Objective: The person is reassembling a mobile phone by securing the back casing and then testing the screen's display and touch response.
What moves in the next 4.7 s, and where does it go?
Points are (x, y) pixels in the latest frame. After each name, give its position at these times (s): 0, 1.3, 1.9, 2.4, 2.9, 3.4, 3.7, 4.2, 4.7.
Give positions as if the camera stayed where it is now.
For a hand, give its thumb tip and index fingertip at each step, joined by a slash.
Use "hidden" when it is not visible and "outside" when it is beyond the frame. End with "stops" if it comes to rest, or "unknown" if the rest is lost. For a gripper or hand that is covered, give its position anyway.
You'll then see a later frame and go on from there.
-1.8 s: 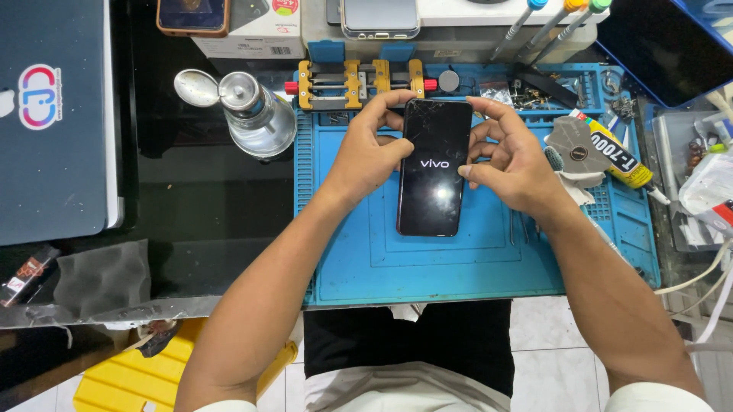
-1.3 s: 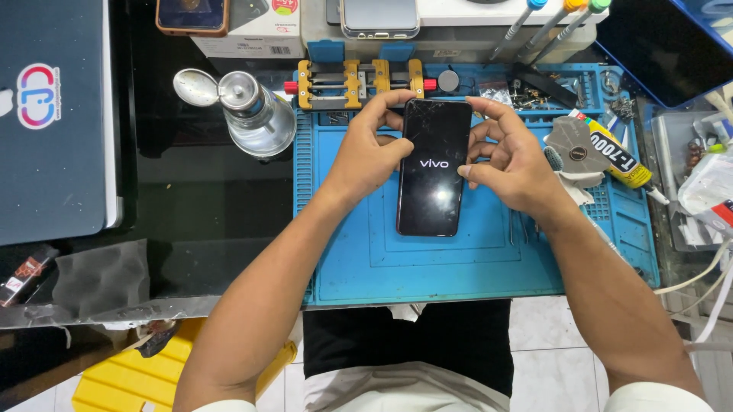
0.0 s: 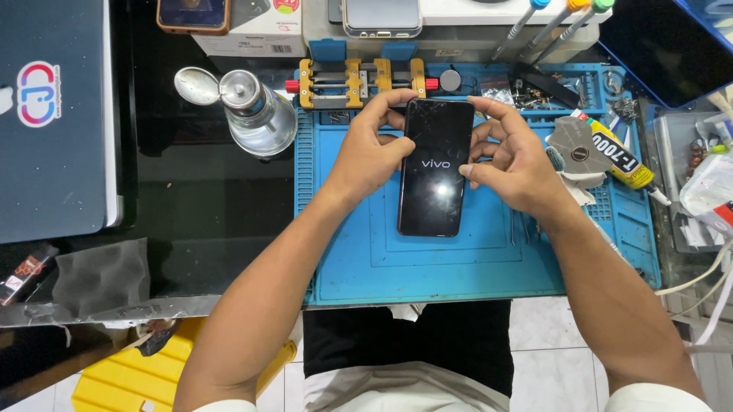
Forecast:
left hand: (404, 146)/(416, 93) (407, 143)/(416, 94) (413, 138)/(416, 92) (421, 135)/(423, 88) (426, 127)/(423, 90) (420, 131)/(420, 91) (422, 143)/(420, 91) (414, 115)/(415, 95) (419, 140)/(419, 98)

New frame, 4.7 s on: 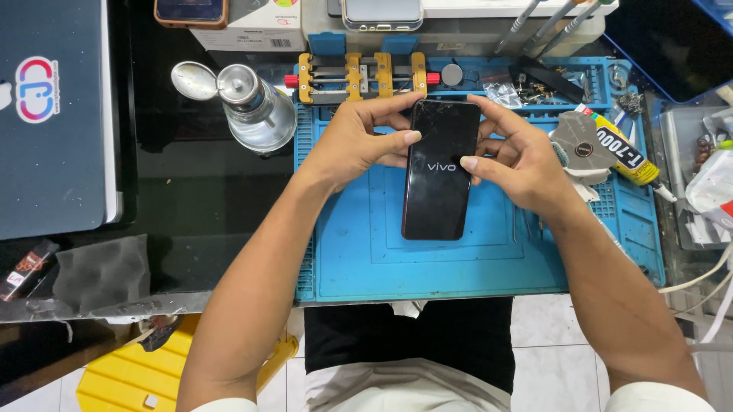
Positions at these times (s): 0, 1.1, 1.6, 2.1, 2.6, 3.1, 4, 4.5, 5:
left hand: (420, 136)/(421, 93) (413, 117)/(417, 96) (411, 122)/(418, 94) (401, 119)/(417, 95) (395, 118)/(418, 96) (405, 120)/(419, 95) (414, 156)/(425, 97) (413, 144)/(423, 97) (415, 143)/(422, 97)

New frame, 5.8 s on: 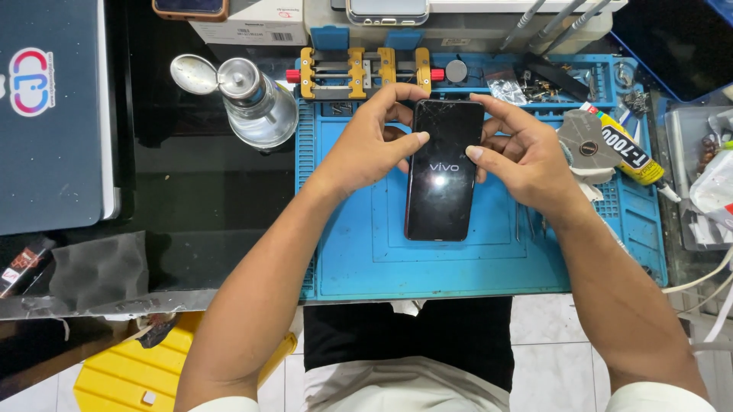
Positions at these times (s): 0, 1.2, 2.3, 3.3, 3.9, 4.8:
black vivo smartphone with cracked screen: (443, 169) (436, 193) (434, 200) stops
left hand: (421, 138)/(426, 93) (414, 158)/(419, 125) (399, 143)/(411, 130) (391, 139)/(407, 129) stops
right hand: (473, 152)/(473, 95) (480, 136)/(474, 109) (477, 141)/(465, 114) stops

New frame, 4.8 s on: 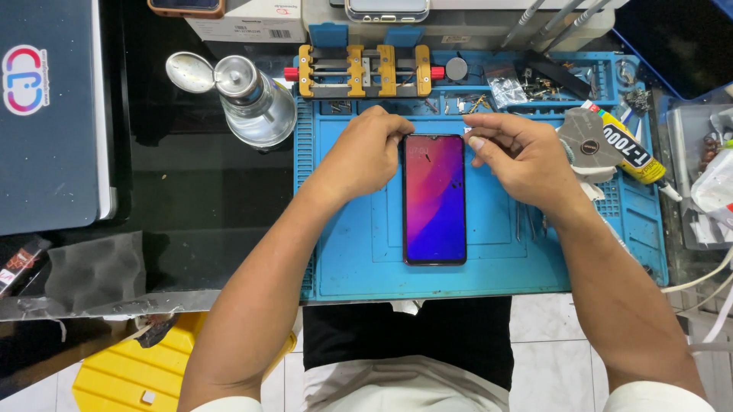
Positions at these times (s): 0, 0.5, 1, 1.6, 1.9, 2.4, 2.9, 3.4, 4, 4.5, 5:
black vivo smartphone with cracked screen: (434, 199) (434, 199) (434, 199) (434, 199) (434, 199) (434, 199) (436, 202) (438, 185) stops
left hand: (387, 135)/(406, 128) (388, 136)/(407, 128) (391, 137)/(409, 127) (391, 138)/(409, 128) (389, 138)/(410, 129) (393, 136)/(409, 132) (407, 128)/(416, 127) (416, 108)/(420, 108) stops
right hand: (475, 142)/(466, 117) (475, 143)/(467, 119) (475, 144)/(467, 117) (475, 145)/(465, 119) (477, 145)/(464, 121) (475, 147)/(465, 119) (481, 142)/(472, 114) (484, 140)/(482, 103) (450, 191)/(465, 95) (449, 182)/(462, 103) (465, 155)/(464, 105)

